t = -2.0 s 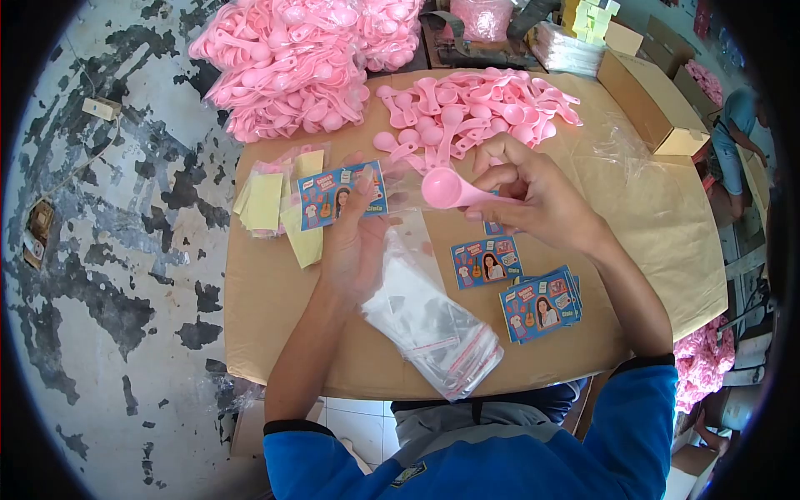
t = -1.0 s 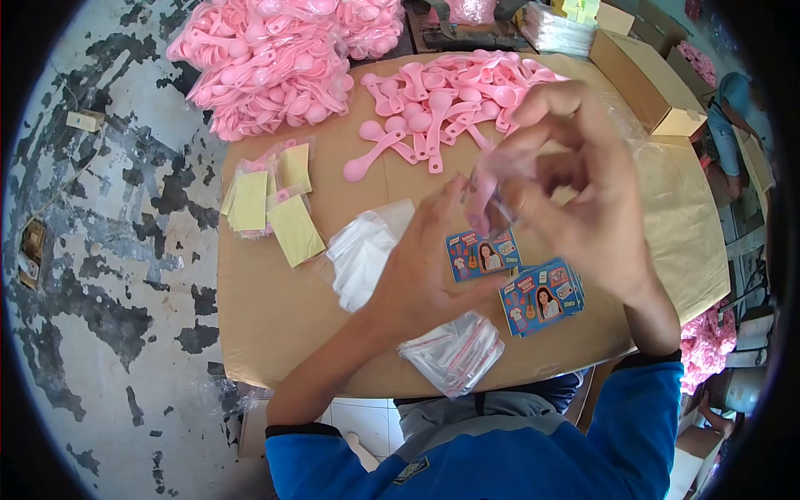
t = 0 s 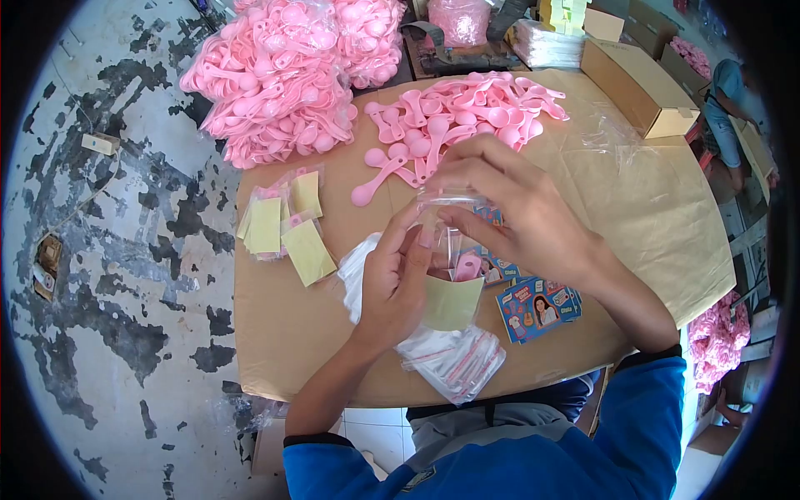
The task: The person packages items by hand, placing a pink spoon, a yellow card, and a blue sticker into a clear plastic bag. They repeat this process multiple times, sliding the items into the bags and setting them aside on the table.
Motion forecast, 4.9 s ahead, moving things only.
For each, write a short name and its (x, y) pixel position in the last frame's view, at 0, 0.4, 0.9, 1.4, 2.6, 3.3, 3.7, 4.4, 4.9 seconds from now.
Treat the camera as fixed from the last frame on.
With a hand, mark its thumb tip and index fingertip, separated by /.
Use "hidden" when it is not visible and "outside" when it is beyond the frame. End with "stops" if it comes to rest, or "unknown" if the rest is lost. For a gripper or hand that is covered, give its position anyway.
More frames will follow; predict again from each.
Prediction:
pink plastic spoon: (468, 267) (471, 270) (436, 240) (436, 227) (427, 221) (423, 213) (296, 220) hidden hidden
clear bag with blue and yellow card: (450, 281) (449, 290) (424, 266) (420, 250) (411, 264) (408, 260) (289, 255) stops
clear plastic bag: hidden hidden hidden hidden hidden hidden (407, 295) (414, 290) (425, 159)
left hand: (424, 235)/(433, 199) (434, 246)/(434, 199) (381, 213)/(388, 176) (380, 207)/(382, 169) (376, 240)/(403, 225) (405, 251)/(372, 246) (273, 208)/(260, 193) (388, 295)/(375, 217) (396, 298)/(376, 204)
right hand: (453, 217)/(439, 182) (463, 211)/(460, 194) (579, 93)/(572, 100) (513, 123)/(500, 113) (458, 216)/(437, 219) (440, 224)/(436, 197) (422, 275)/(444, 260) (437, 277)/(433, 273) (466, 174)/(454, 179)

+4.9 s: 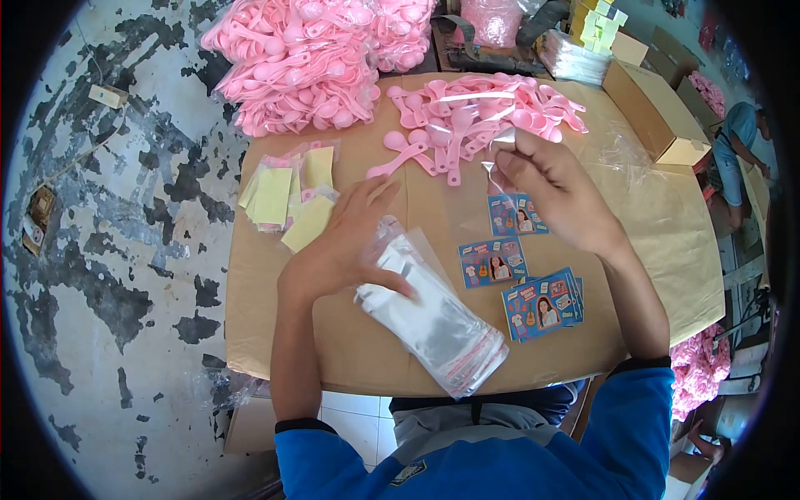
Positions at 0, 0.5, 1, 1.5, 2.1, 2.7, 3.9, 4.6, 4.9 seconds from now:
clear plastic bag: (465, 144) (405, 182) (358, 174) (360, 176) (364, 172) (354, 181) (429, 226) (384, 203) (365, 190)
blue picture card: (491, 262) (491, 261) (474, 193) (472, 161) (445, 209) (450, 189) (417, 227) (350, 213) (326, 205)
left hand: (408, 284)/(400, 185) (432, 196)/(434, 177) (392, 179)/(388, 168) (384, 182)/(386, 167) (423, 195)/(418, 177) (394, 181)/(402, 167) (429, 214)/(437, 171) (436, 225)/(394, 176) (406, 200)/(369, 161)
right hand: (503, 165)/(488, 170) (510, 268)/(500, 238) (488, 194)/(479, 193) (486, 172)/(475, 168) (469, 216)/(462, 208) (470, 203)/(460, 194) (444, 219)/(432, 215) (480, 161)/(464, 186) (495, 141)/(484, 152)

